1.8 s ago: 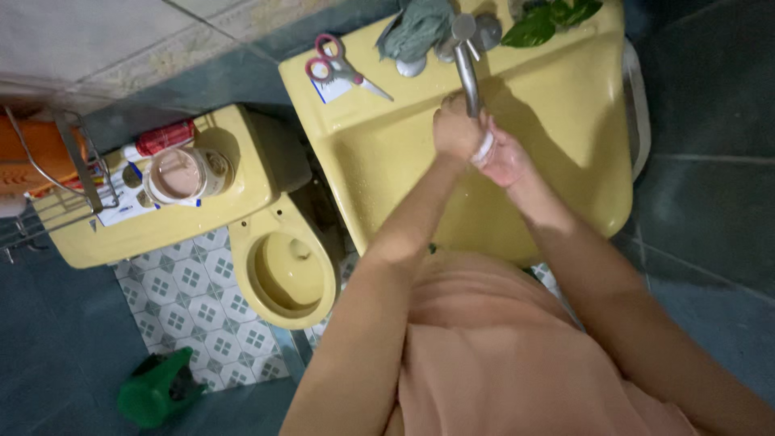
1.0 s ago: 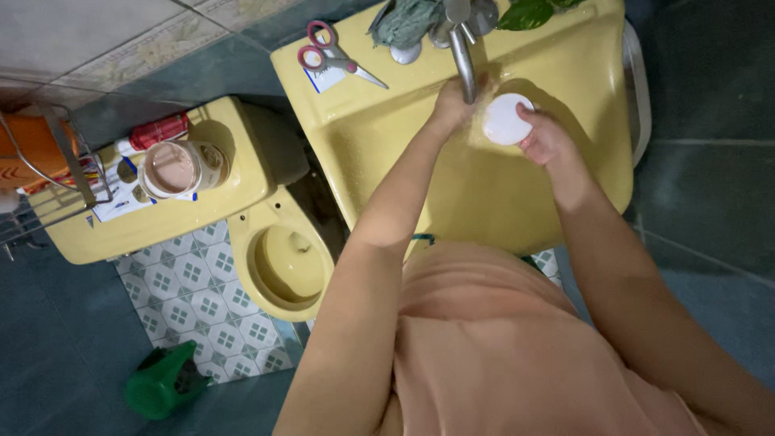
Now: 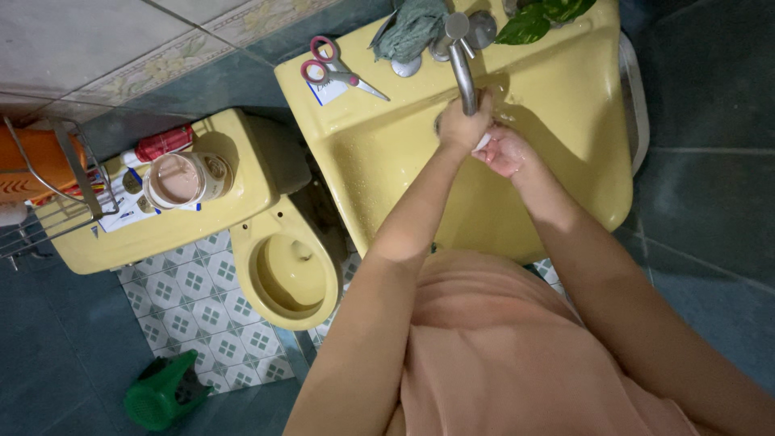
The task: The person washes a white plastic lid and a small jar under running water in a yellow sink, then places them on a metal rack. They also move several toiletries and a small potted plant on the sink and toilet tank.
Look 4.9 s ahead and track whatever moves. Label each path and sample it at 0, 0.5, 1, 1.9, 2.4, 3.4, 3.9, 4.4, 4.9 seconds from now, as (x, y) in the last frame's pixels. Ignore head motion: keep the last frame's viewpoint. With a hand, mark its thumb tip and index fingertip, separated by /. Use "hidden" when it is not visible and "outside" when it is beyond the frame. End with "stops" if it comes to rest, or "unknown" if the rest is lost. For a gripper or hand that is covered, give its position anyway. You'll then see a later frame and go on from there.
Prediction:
white round plastic lid: (482, 142) (449, 135) (418, 130) (496, 115) (486, 111) (484, 114) (479, 119) (474, 125) (478, 117)
left hand: (492, 95)/(488, 106) (483, 131)/(480, 102) (398, 117)/(418, 122) (480, 103)/(480, 96) (497, 137)/(466, 98) (463, 100)/(468, 106) (479, 120)/(470, 96) (482, 165)/(499, 126) (472, 156)/(479, 119)
right hand: (483, 128)/(473, 122) (481, 116)/(468, 116) (448, 100)/(452, 110) (514, 114)/(505, 116) (501, 109)/(496, 107) (508, 102)/(495, 108) (487, 111)/(476, 112) (502, 115)/(489, 117) (502, 105)/(493, 105)

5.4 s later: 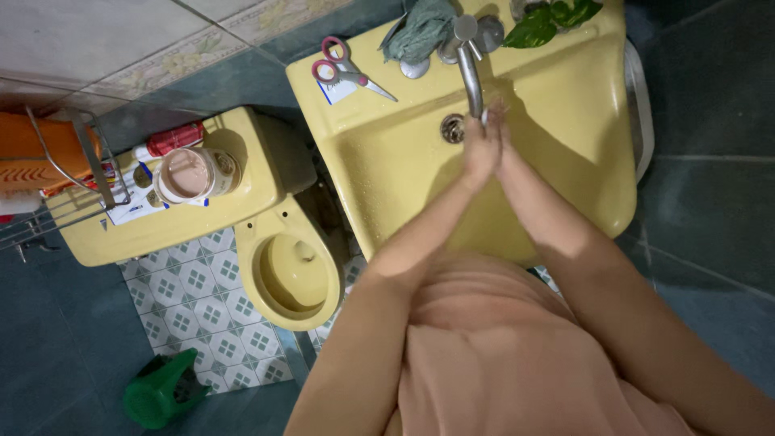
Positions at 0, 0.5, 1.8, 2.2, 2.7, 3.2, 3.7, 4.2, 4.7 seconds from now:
white round plastic lid: (484, 119) (492, 132) (475, 128) (443, 140) (487, 166) (493, 150) (458, 130) (466, 136) (459, 149)
left hand: (487, 109)/(486, 101) (476, 178)/(474, 134) (492, 137)/(488, 104) (492, 126)/(480, 98) (496, 99)/(501, 98) (489, 102)/(489, 108) (492, 136)/(486, 109) (481, 138)/(472, 117) (441, 132)/(441, 130)
right hand: (490, 102)/(475, 103) (511, 101)/(476, 102) (501, 103)/(454, 105) (508, 101)/(456, 105) (526, 134)/(474, 145) (529, 121)/(485, 127) (509, 107)/(461, 105) (473, 118)/(449, 121) (459, 112)/(459, 113)

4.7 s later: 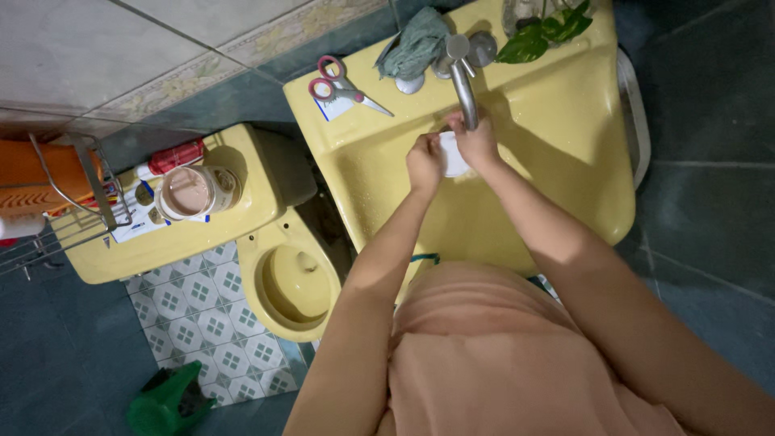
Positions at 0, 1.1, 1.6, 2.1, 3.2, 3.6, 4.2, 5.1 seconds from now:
white round plastic lid: (453, 154) hidden (439, 149) (452, 146) (474, 139) (484, 135) (474, 135) (478, 165)
left hand: (435, 138)/(434, 136) (479, 140)/(463, 112) (481, 130)/(462, 111) (430, 119)/(427, 131) (487, 162)/(495, 124) (490, 162)/(492, 120) (477, 184)/(488, 150) (490, 125)/(484, 104)
right hand: (451, 117)/(452, 119) (491, 110)/(442, 123) (486, 114)/(449, 117) (456, 119)/(439, 140) (514, 114)/(461, 113) (526, 104)/(467, 113) (529, 114)/(460, 112) (487, 145)/(464, 149)

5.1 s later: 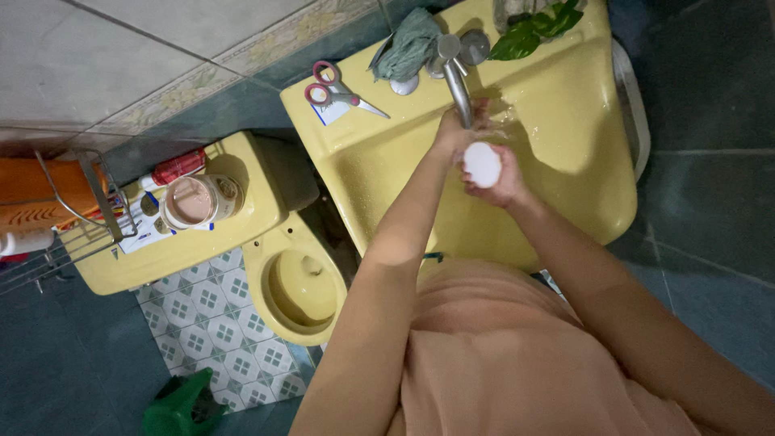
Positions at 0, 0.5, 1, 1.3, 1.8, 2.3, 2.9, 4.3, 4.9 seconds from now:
white round plastic lid: (482, 165) (477, 158) (472, 127) (447, 129) (471, 162) (479, 148) hidden (439, 149) (460, 153)
left hand: (493, 124)/(486, 104) (493, 109)/(488, 115) (474, 168)/(492, 142) (446, 135)/(441, 124) (464, 148)/(463, 147) (468, 124)/(465, 124) (486, 144)/(477, 116) (484, 135)/(477, 128) (473, 129)/(469, 116)
right hand: (491, 144)/(467, 149) (476, 146)/(472, 140) (494, 115)/(482, 117) (476, 116)/(469, 118) (439, 120)/(434, 128) (488, 106)/(485, 122) (484, 116)/(454, 126) (492, 122)/(454, 123) (477, 124)/(460, 128)

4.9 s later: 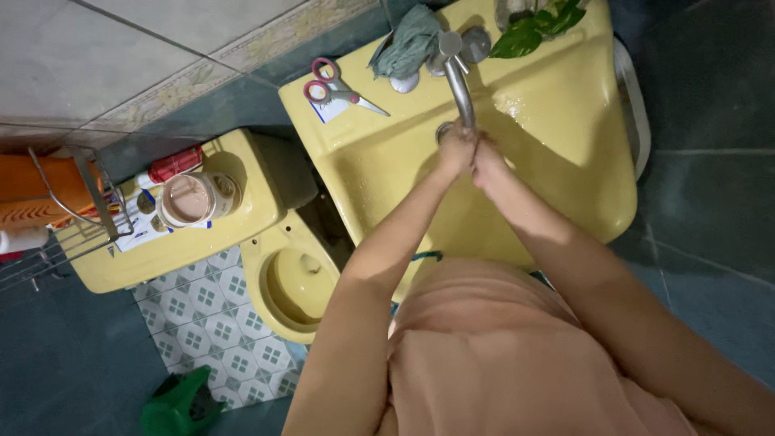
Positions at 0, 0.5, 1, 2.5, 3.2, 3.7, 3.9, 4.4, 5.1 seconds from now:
white round plastic lid: (461, 148) (479, 151) (464, 136) (216, 297) (182, 240) (205, 214) (205, 209) (219, 195) (226, 192)
small white jar with brown label: (196, 199) (196, 199) (196, 199) (196, 199) (196, 199) (196, 199) (196, 199) (207, 210) (195, 216)
left hand: (474, 124)/(470, 111) (476, 139)/(461, 110) (454, 123)/(468, 121) (212, 301)/(206, 299) (194, 261)/(186, 249) (221, 245)/(214, 227) (220, 239)/(215, 223) (222, 234)/(216, 218) (208, 206)/(199, 191)
right hand: (478, 119)/(461, 123) (480, 113)/(457, 120) (484, 99)/(483, 100) (295, 218)/(299, 198) (271, 204)/(271, 190) (272, 188)/(263, 170) (277, 189)/(263, 170) (238, 171)/(241, 163) (235, 174)/(236, 158)

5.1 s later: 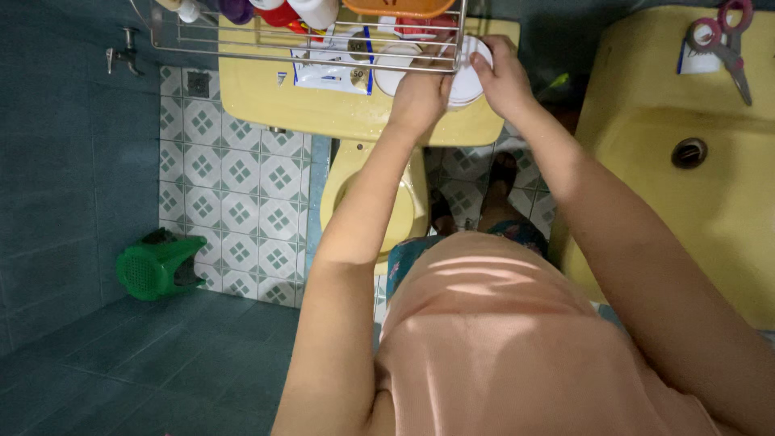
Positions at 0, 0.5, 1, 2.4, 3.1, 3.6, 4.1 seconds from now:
white round plastic lid: (463, 69) (465, 68) (461, 73) (680, 121) (729, 203) (730, 167) (704, 171)
small white jar with brown label: (463, 76) (465, 74) (461, 82) (748, 154) outside outside (774, 192)
left hand: (451, 73)/(455, 50) (447, 80)/(453, 59) (445, 65)/(437, 48) (666, 171)/(739, 96) outside unknown
right hand: (476, 56)/(485, 39) (473, 63)/(490, 33) (466, 60)/(490, 27) (727, 144)/(670, 116) outside/(758, 196) outside/(759, 168) outside/(744, 171)

